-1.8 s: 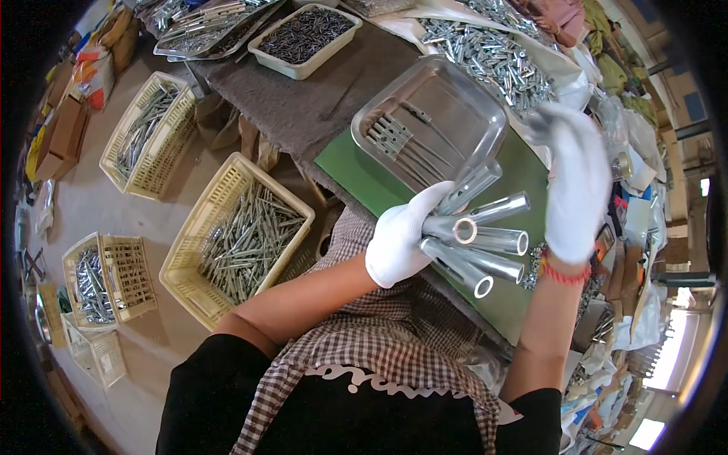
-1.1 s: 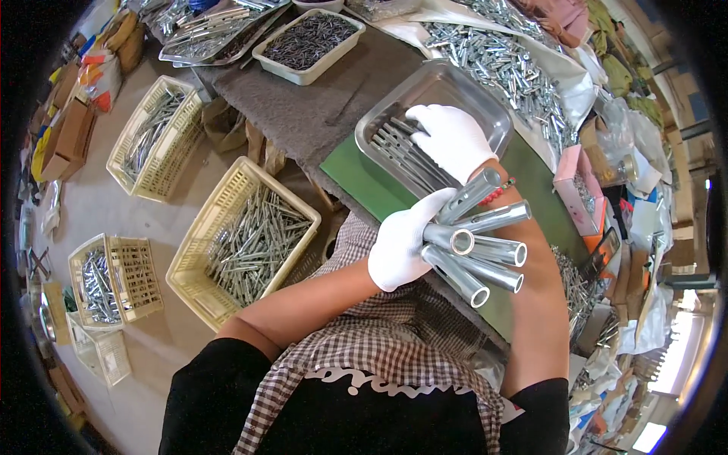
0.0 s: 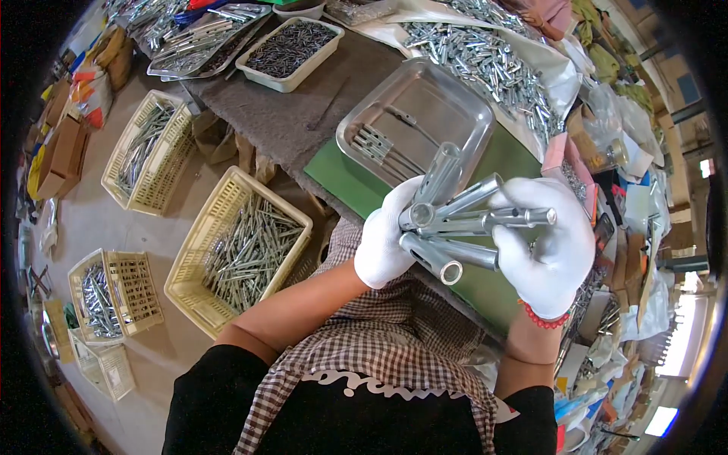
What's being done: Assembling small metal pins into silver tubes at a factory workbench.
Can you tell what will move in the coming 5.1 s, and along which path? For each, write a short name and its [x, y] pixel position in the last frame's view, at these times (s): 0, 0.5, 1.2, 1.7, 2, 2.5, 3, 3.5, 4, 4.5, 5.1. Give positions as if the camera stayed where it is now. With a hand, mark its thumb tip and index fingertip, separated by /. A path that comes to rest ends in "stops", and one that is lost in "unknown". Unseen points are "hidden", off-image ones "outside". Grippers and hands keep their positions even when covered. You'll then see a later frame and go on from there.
bunch of silver tubes: [446, 222] [448, 225] [453, 231] [454, 219] [441, 205] [438, 192] [443, 198] [438, 197] [439, 195] [448, 203] [469, 208]
thin metal pin with thick head: [381, 138] [381, 138] [389, 133] [441, 106] [599, 186] [536, 217] [539, 216] [517, 225] [518, 208] hidden hidden
left hand: [434, 232]/[420, 180] [434, 235]/[423, 182] [433, 232]/[428, 187] [435, 227]/[428, 179] [438, 223]/[412, 174] [440, 214]/[424, 166] [446, 224]/[416, 173] [446, 222]/[418, 173] [447, 210]/[417, 171] [442, 228]/[414, 174] [453, 236]/[435, 174]
right hand: [502, 231]/[517, 189] [508, 142]/[495, 122] [399, 137]/[394, 121] [440, 122]/[441, 109] [616, 177]/[628, 140] [502, 228]/[558, 176] [506, 226]/[557, 182] [490, 241]/[513, 203] [500, 229]/[519, 183] [527, 151]/[519, 137] [413, 130]/[415, 113]

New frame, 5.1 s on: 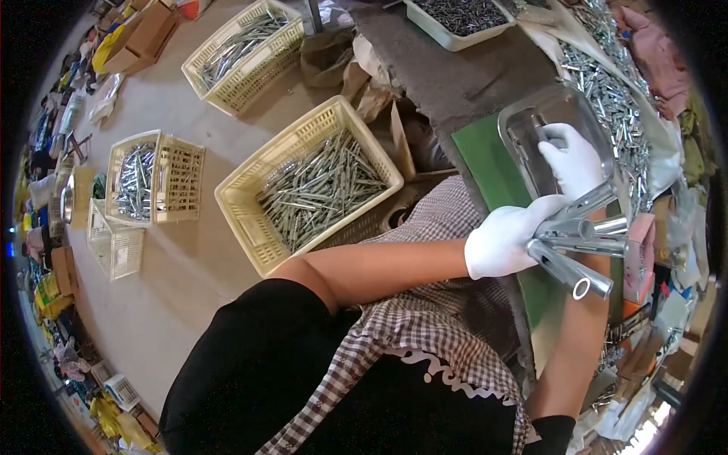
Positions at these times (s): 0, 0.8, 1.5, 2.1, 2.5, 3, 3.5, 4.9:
bunch of silver tubes: [574, 239] [525, 196] [528, 150] [520, 147] [584, 283] [597, 298] [588, 322] [613, 225]
thin metal pin with thick head: [543, 132] [626, 279] [614, 267] [592, 278] hidden hidden hidden hidden
left hand: [549, 257]/[560, 195] [507, 189]/[520, 172] [506, 174]/[526, 175] [494, 159]/[511, 154] [532, 257]/[545, 219] [549, 301]/[573, 291] [568, 300]/[583, 286] [591, 226]/[609, 203]
right hand: [544, 142]/[549, 127] [586, 271]/[617, 254] [584, 263]/[609, 267] [561, 280]/[595, 258] [551, 316]/[635, 283] [588, 298]/[628, 285] [578, 318]/[627, 302] [562, 360]/[574, 359]

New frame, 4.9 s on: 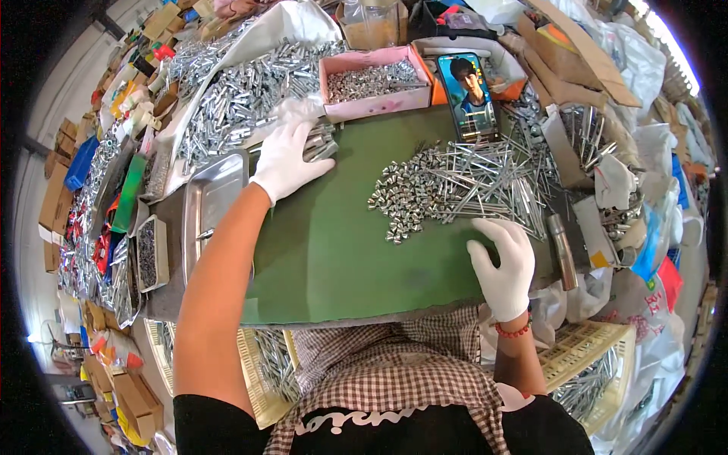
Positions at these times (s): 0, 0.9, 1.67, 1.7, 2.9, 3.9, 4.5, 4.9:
bunch of silver tubes: [313, 141] [315, 152] [304, 170] stops
left hand: [325, 162]/[310, 126] [340, 177]/[310, 124] [308, 148]/[299, 127] [287, 155]/[283, 138] [207, 232]/[212, 216] [425, 305]/[430, 293] stops
right hand: [476, 244]/[481, 224] [481, 234]/[483, 221] [483, 228]/[483, 217] [484, 229]/[484, 218] [628, 310]/[638, 300] [586, 349]/[600, 360] [582, 355]/[598, 363] [588, 362]/[607, 365]

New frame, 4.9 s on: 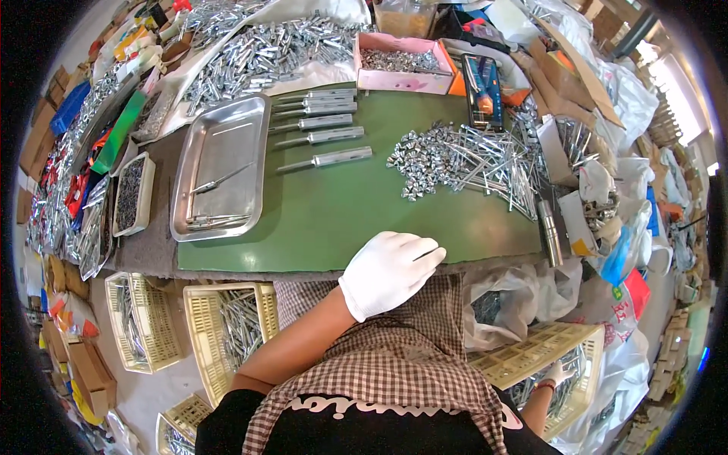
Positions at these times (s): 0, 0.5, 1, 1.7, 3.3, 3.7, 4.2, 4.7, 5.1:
bunch of silver tubes: hidden [590, 368] [585, 362] [602, 357] [540, 276] [525, 260] [516, 288] [481, 306] [510, 295]
left hand: [427, 271]/[437, 256] [428, 273]/[439, 257] [426, 271]/[438, 257] [430, 270]/[441, 254] [559, 211]/[556, 216] [535, 204]/[530, 208] [508, 280]/[509, 280] [499, 289]/[494, 292] [522, 291]/[530, 289]
right hand: [556, 362]/[573, 367] [585, 359]/[593, 372] [575, 360]/[589, 367] [591, 351]/[613, 353] [522, 311]/[536, 272] [528, 308]/[539, 293] [531, 304]/[548, 282] [556, 309]/[563, 282] [510, 331]/[509, 318]

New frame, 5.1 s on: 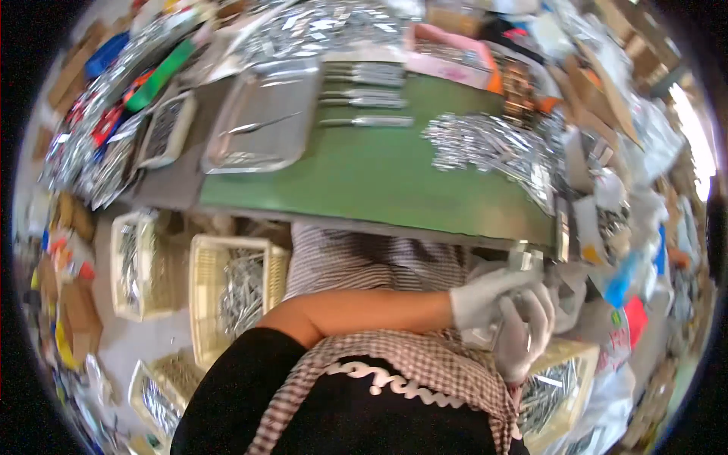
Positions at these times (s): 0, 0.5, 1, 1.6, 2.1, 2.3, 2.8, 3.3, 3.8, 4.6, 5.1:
thin metal pin with thick head: [248, 127] [248, 127] [248, 127] [248, 127] [243, 137] [240, 128] [319, 29] [266, 107] [261, 138] hidden hidden
bunch of silver tubes: [522, 279] [466, 175] [415, 184] [305, 221] [270, 221] [266, 214] [272, 206] [253, 210] [251, 227] [299, 218] [284, 223]
left hand: [534, 276]/[541, 278] [492, 195]/[481, 158] [421, 212]/[421, 183] [319, 209]/[308, 194] [297, 196]/[288, 203] [299, 199]/[288, 196] [304, 198]/[289, 186] [292, 200]/[281, 189] [289, 202]/[280, 189] [309, 203]/[306, 190] [306, 201]/[303, 191]
right hand: [518, 314]/[519, 299] [511, 311]/[518, 276] [382, 185]/[385, 160] [264, 109]/[263, 106] [257, 131]/[258, 132] [254, 126]/[254, 123] [329, 35]/[327, 16] [271, 126]/[271, 97] [265, 156]/[265, 136] [257, 146]/[249, 141] [255, 148]/[256, 144]

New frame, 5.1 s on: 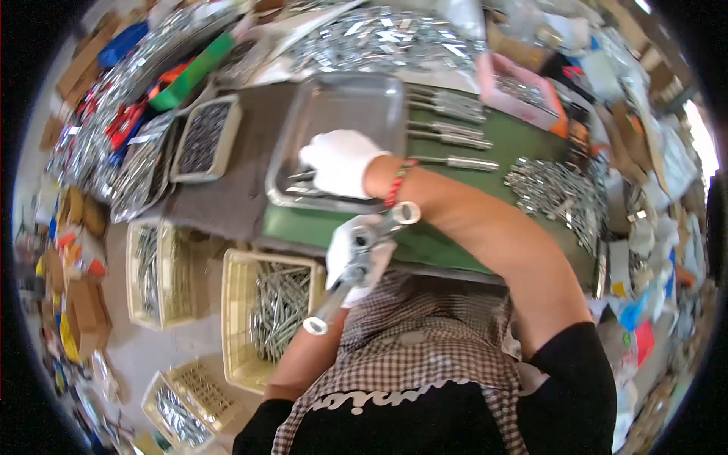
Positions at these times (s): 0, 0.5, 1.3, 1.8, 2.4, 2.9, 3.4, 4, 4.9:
thin metal pin with thick head: [305, 175] [321, 136] [390, 179] [375, 212] hidden hidden hidden hidden hidden
thin metal pin with thick head: [305, 190] [305, 190] [305, 190] [305, 190] [306, 194] [309, 183] [334, 103] [437, 188] [404, 200]
bunch of silver tubes: [358, 259] [328, 249] [329, 259] [316, 270] [388, 265] [394, 266] [357, 253] [362, 248] [341, 261]
left hand: [384, 237]/[380, 225] [362, 230]/[364, 227] [373, 234]/[362, 218] [357, 233]/[352, 223] [402, 245]/[401, 225] [405, 243]/[409, 225] [381, 237]/[378, 219] [390, 235]/[377, 210] [380, 232]/[373, 212]
right hand: [324, 173]/[323, 166] [335, 141]/[324, 127] [380, 210]/[365, 170] [381, 228]/[368, 203] [327, 185]/[320, 175] [329, 177]/[317, 167] [347, 122]/[344, 105] [424, 214]/[408, 161] [405, 219]/[396, 192]

